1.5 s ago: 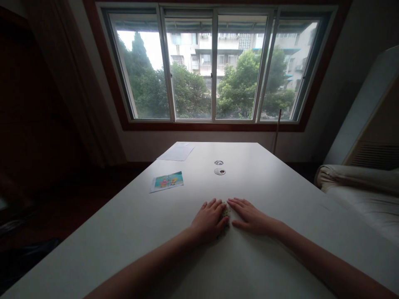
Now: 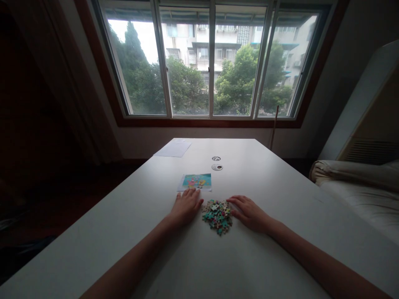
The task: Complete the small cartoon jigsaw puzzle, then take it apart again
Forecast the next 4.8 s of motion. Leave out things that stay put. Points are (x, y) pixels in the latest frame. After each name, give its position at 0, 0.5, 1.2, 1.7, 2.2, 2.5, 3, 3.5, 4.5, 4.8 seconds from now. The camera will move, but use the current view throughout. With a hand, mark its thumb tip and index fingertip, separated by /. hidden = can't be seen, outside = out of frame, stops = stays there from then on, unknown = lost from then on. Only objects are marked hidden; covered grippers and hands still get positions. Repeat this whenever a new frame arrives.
pile of jigsaw pieces: (217, 216) (216, 218) (220, 223) stops
pale green jigsaw piece: hidden hidden hidden hidden hidden (221, 205) (225, 199) (223, 200) (229, 191) (224, 195)
left hand: (202, 200)/(201, 192) (193, 197)/(194, 190) (197, 200)/(199, 193) (199, 196)/(196, 188) (199, 196)/(196, 187) (204, 196)/(206, 192) (224, 201)/(222, 206) (221, 199)/(220, 204) (220, 198)/(220, 198) (223, 195)/(222, 198)
right hand: (232, 212)/(227, 202) (212, 207)/(203, 200) (220, 211)/(210, 204) (221, 215)/(214, 211) (222, 216)/(222, 212) (221, 209)/(221, 206) (227, 198)/(226, 197) (228, 203)/(228, 202) (234, 194)/(234, 194) (229, 202)/(228, 201)

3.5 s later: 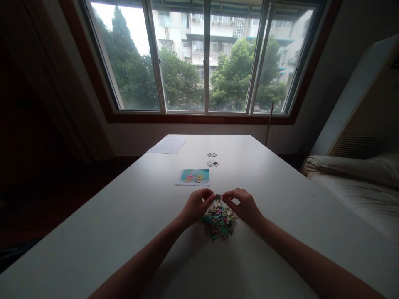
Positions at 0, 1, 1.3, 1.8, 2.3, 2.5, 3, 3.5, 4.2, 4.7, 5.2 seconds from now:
pale green jigsaw piece: (218, 197) (225, 187) (219, 192) (218, 197) (221, 198) (221, 198) (231, 184) (225, 182) (214, 169) stops
left hand: (216, 196)/(215, 201) (215, 195)/(215, 195) (218, 192)/(217, 194) (219, 197)/(217, 199) (221, 198)/(221, 199) (219, 195)/(220, 197) (210, 193)/(211, 197) (204, 191)/(202, 185) (204, 190)/(202, 183) (204, 194)/(205, 189) (210, 202)/(215, 202)
right hand: (223, 200)/(223, 199) (230, 190)/(230, 191) (224, 198)/(224, 198) (226, 200)/(219, 197) (224, 200)/(222, 199) (226, 198)/(224, 198) (237, 186)/(236, 186) (229, 184)/(229, 184) (216, 169)/(216, 169) (212, 169)/(213, 168) (221, 183)/(218, 183)

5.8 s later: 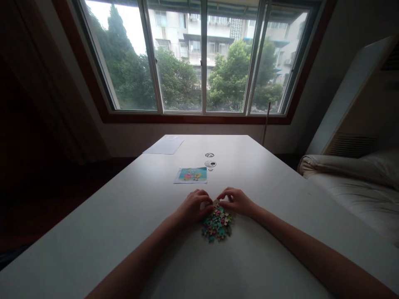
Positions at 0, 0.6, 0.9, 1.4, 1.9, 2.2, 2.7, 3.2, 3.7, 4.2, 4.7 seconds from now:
gray-green jigsaw piece: (216, 201) (216, 198) (217, 197) (217, 195) (230, 180) (229, 180) (228, 181) (224, 178) (216, 170) stops
left hand: (213, 208)/(214, 205) (214, 206)/(215, 205) (216, 199)/(216, 201) (216, 197)/(216, 201) (210, 195)/(209, 198) (210, 195)/(210, 198) (210, 195)/(210, 198) (209, 194)/(208, 198) (203, 196)/(203, 198) (203, 197)/(204, 199) (206, 202)/(207, 202)
right hand: (221, 204)/(218, 200) (222, 204)/(219, 199) (220, 206)/(221, 202) (220, 205)/(218, 197) (233, 184)/(233, 178) (231, 185)/(230, 178) (230, 187)/(230, 180) (226, 180)/(226, 178) (217, 171)/(218, 169) (215, 170)/(215, 169) (220, 182)/(217, 180)

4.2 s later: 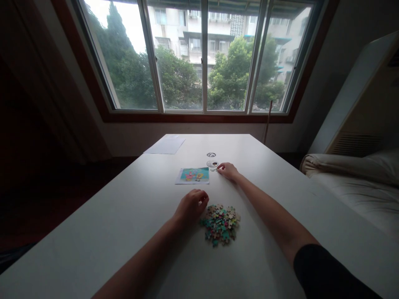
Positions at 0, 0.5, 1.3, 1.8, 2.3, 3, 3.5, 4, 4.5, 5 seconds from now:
pink jigsaw piece: hidden hidden hidden (224, 207) (226, 203) (226, 207) (224, 201) (226, 202) (229, 194) (217, 186)
left hand: (206, 200)/(207, 202) (210, 206)/(211, 206) (215, 212)/(217, 211) (221, 207)/(218, 207) (222, 206)/(221, 207) (222, 207)/(220, 207) (219, 202)/(220, 202) (220, 204)/(220, 204) (209, 200)/(210, 201) (206, 200)/(208, 193)
right hand: (218, 170)/(218, 169) (223, 184)/(220, 182) (234, 212)/(230, 209) (228, 208)/(226, 206) (231, 203)/(230, 204) (232, 208)/(229, 207) (231, 204)/(229, 201) (232, 204)/(229, 203) (236, 195)/(234, 195) (221, 185)/(220, 186)

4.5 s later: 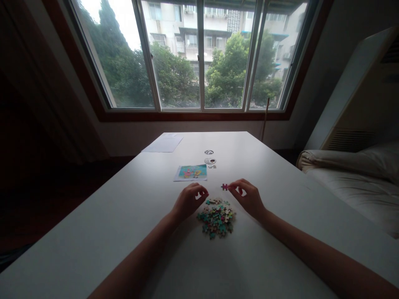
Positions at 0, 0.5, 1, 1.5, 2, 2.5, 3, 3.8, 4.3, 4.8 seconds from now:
pink jigsaw piece: (224, 187) (213, 181) stops
teal jigsaw piece: hidden hidden hidden hidden hidden (218, 195) (220, 198) (218, 196) (224, 189) (218, 180)
right hand: (231, 188)/(230, 189) (217, 180)/(217, 181) (213, 181)/(213, 181) (217, 182)/(215, 180) (227, 198)/(224, 198) (222, 200)/(221, 201) (224, 198)/(224, 200) (221, 202)/(221, 195) (226, 194)/(226, 187) (220, 183)/(220, 180)

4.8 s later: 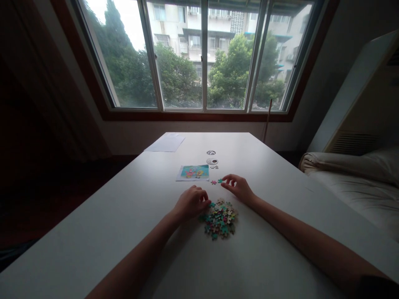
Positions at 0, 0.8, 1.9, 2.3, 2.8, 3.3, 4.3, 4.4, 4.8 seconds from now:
teal jigsaw piece: (221, 181) (213, 171) stops
teal jigsaw piece: hidden hidden hidden hidden (215, 195) (219, 193) (227, 185) (227, 185) (223, 174)
left hand: (209, 202)/(207, 203) (207, 199)/(206, 201) (207, 202)/(209, 201) (208, 206)/(212, 203) (216, 193)/(213, 192) (218, 194)/(214, 195) (212, 198)/(213, 199) (212, 199)/(213, 200) (214, 201)/(216, 201)
right hand: (222, 184)/(223, 181) (214, 171)/(214, 171) (229, 185)/(225, 185) (228, 193)/(224, 194) (223, 201)/(222, 199) (225, 196)/(224, 195) (233, 187)/(232, 187) (233, 187)/(232, 187) (228, 175)/(228, 175)

